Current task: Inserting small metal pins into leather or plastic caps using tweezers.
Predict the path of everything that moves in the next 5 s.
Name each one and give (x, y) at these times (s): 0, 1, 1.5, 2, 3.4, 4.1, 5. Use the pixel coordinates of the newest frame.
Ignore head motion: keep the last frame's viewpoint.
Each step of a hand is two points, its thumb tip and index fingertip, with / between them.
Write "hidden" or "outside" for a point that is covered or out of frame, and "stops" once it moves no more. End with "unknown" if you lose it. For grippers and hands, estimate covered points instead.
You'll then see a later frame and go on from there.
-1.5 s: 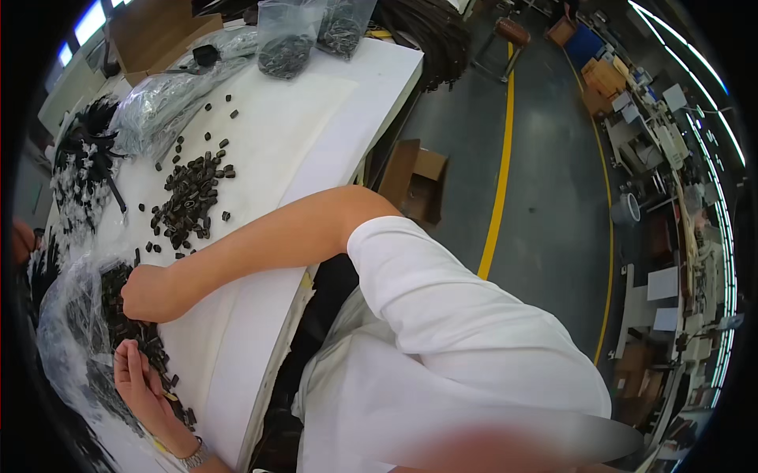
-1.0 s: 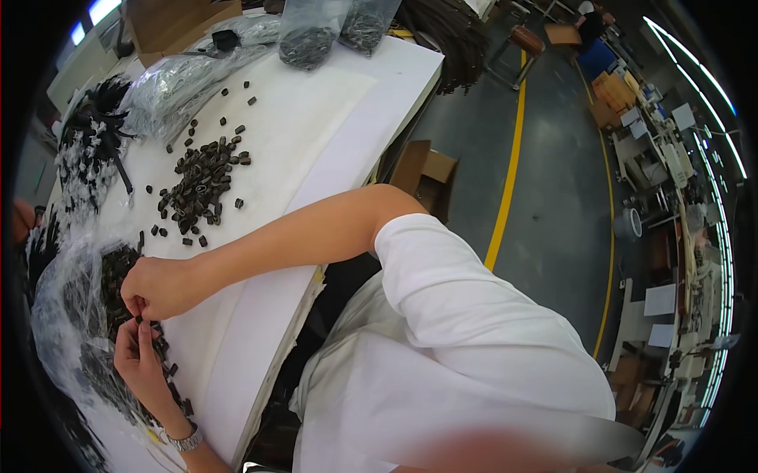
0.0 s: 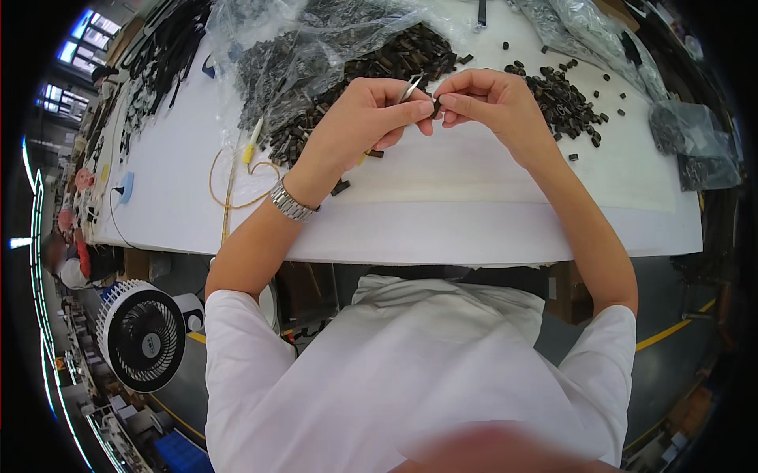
metal tweezers: (410, 90) (404, 97) (415, 114) (411, 113) (367, 81) (384, 82) (392, 92)
small black leather cap: (437, 105) (420, 104) (416, 105) (426, 109) (424, 80) (425, 97) (443, 88)
left hand: (425, 100)/(429, 107) (411, 105)/(394, 106) (409, 106)/(408, 102) (414, 109)/(419, 101) (413, 83)/(425, 76) (419, 102)/(413, 93) (418, 96)/(419, 88)
right hand: (445, 97)/(437, 94) (423, 102)/(430, 110) (427, 94)/(420, 101) (433, 102)/(427, 107) (430, 81)/(427, 74) (437, 100)/(427, 86) (460, 89)/(442, 87)

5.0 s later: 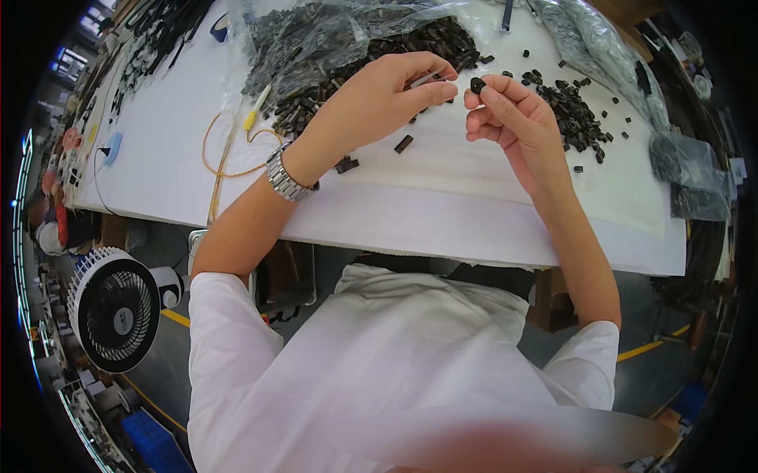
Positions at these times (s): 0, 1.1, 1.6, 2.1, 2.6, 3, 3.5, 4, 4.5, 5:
metal tweezers: (424, 79) (456, 98) (456, 111) (456, 125) (456, 125) (459, 135) (467, 129) (468, 119) (462, 130) (460, 134)
small black leather cap: (477, 85) (464, 98) (466, 96) (469, 124) (469, 123) (473, 134) (481, 126) (484, 118) (486, 127) (482, 133)
left hand: (452, 87)/(450, 80) (444, 107)/(444, 99) (447, 106)/(442, 106) (447, 121)/(442, 126) (446, 123)/(440, 123) (449, 137)/(444, 143) (467, 127)/(458, 153) (465, 115)/(460, 151) (459, 136)/(453, 145) (452, 137)/(449, 133)
right hand: (495, 89)/(475, 84) (474, 102)/(469, 100) (465, 102)/(470, 94) (478, 121)/(466, 119) (471, 126)/(469, 132) (483, 127)/(473, 140) (494, 125)/(477, 117) (480, 129)/(474, 123) (500, 135)/(479, 126) (496, 135)/(483, 131)

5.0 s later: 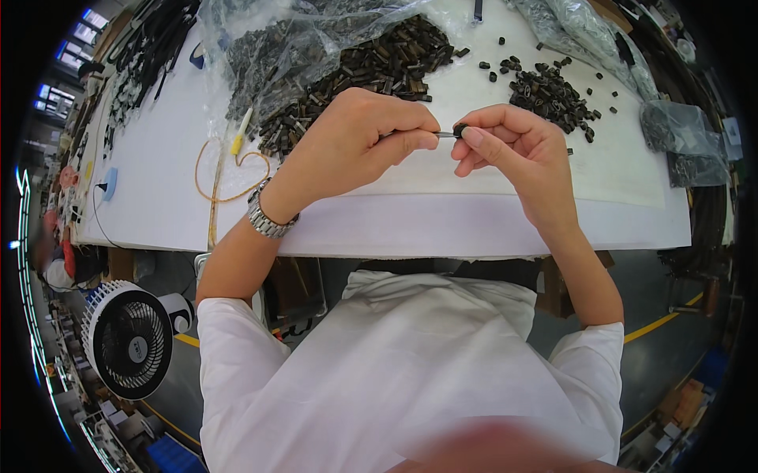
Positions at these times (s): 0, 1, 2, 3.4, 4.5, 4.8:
metal tweezers: (438, 134) (445, 152) (424, 135) (345, 319) hidden hidden
small black leather cap: (459, 130) (455, 149) (441, 133) hidden hidden hidden
left hand: (430, 138)/(427, 135) (432, 156)/(428, 160) (430, 137)/(429, 127) (348, 317)/(349, 317) (345, 251)/(345, 252) (363, 250)/(363, 250)
right hand: (474, 130)/(461, 127) (470, 147)/(449, 143) (452, 141)/(447, 129) (407, 217)/(341, 193) (442, 239)/(414, 220) (444, 250)/(418, 237)

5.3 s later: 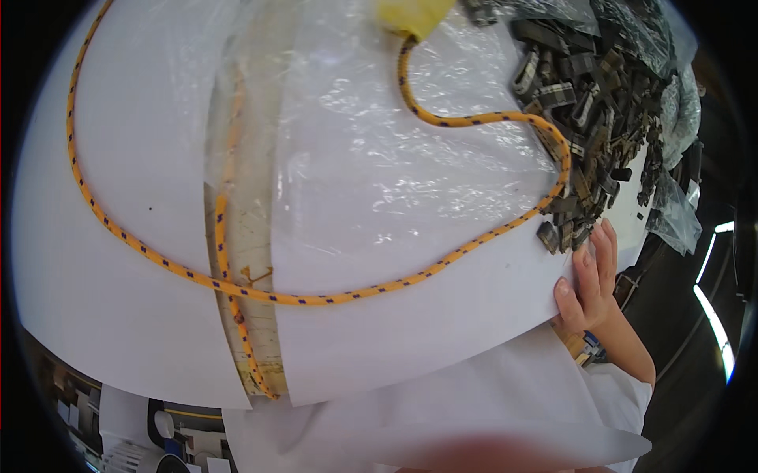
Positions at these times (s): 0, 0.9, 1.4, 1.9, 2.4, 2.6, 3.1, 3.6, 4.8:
metal tweezers: hidden hidden hidden (655, 196) (659, 176) (662, 151) (653, 198) (642, 203) (641, 196)
small black leather cap: hidden hidden hidden (662, 197) (663, 190) (662, 184) (651, 187) (651, 201) (643, 197)
left hand: (327, 206)/(327, 203) (438, 356)/(445, 336) (648, 234)/(650, 229) (659, 205)/(655, 194) (666, 197)/(651, 185) (667, 179)/(651, 156) (651, 193)/(673, 193) (647, 192)/(661, 196) (641, 201)/(635, 192)
right hand: (551, 273)/(551, 279) (596, 264)/(612, 241) (653, 226)/(655, 210) (659, 197)/(663, 177) (657, 189)/(654, 162) (661, 187)/(654, 165) (654, 190)/(647, 168) (654, 199)/(644, 182) (644, 202)/(632, 187)

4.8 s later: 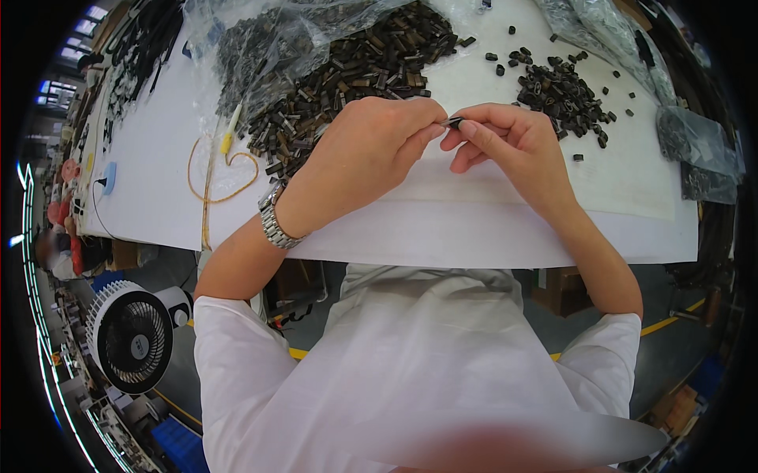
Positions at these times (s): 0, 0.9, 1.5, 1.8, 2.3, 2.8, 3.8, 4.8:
metal tweezers: (448, 123) (396, 47) (401, 50) (411, 94) (430, 117) (419, 124) (418, 124) (405, 97)
small black leather cap: (456, 122) (400, 120) (418, 120) (453, 102) (452, 117) (450, 122) (454, 135) (454, 125)
left hand: (437, 127)/(438, 125) (403, 62)/(413, 63) (400, 62)/(408, 62) (422, 98)/(422, 93) (433, 125)/(433, 120) (429, 125)/(427, 120) (434, 131)/(442, 115) (425, 103)/(428, 100)
right hand: (467, 125)/(449, 125) (458, 122)/(451, 105) (430, 122)/(432, 110) (461, 102)/(458, 102) (465, 123)/(455, 109) (474, 121)/(454, 119) (472, 128)/(452, 136) (471, 126)/(460, 120)

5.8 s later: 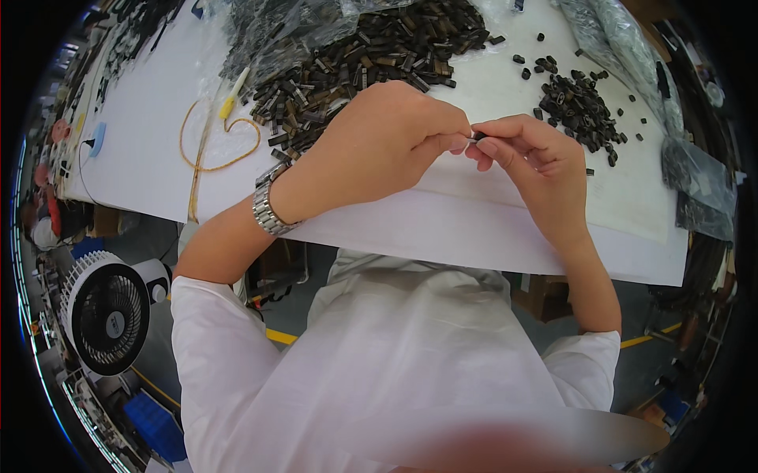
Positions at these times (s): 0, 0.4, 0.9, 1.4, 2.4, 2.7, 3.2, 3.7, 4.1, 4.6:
metal tweezers: (468, 140) (479, 135) (460, 132) (472, 152) (480, 168) (466, 144) (467, 143) (467, 132) (461, 123) (464, 137)
small black leather cap: (478, 137) (490, 133) (475, 137) (479, 148) (488, 168) (474, 141) (478, 147) (483, 131) (487, 127) (476, 137)
left hand: (457, 138)/(455, 137) (475, 135)/(465, 164) (453, 136)/(453, 128) (456, 152)/(455, 157) (464, 163)/(464, 169) (459, 145)/(451, 151) (469, 138)/(450, 170) (455, 139)/(457, 131) (452, 134)/(455, 119) (446, 144)/(446, 134)
right hand: (485, 140)/(481, 131) (503, 137)/(486, 127) (490, 145)/(474, 120) (490, 145)/(469, 137) (475, 167)/(458, 155) (482, 160)/(474, 135) (491, 159)/(479, 141) (495, 141)/(486, 132) (497, 138)/(492, 133) (485, 146)/(482, 138)

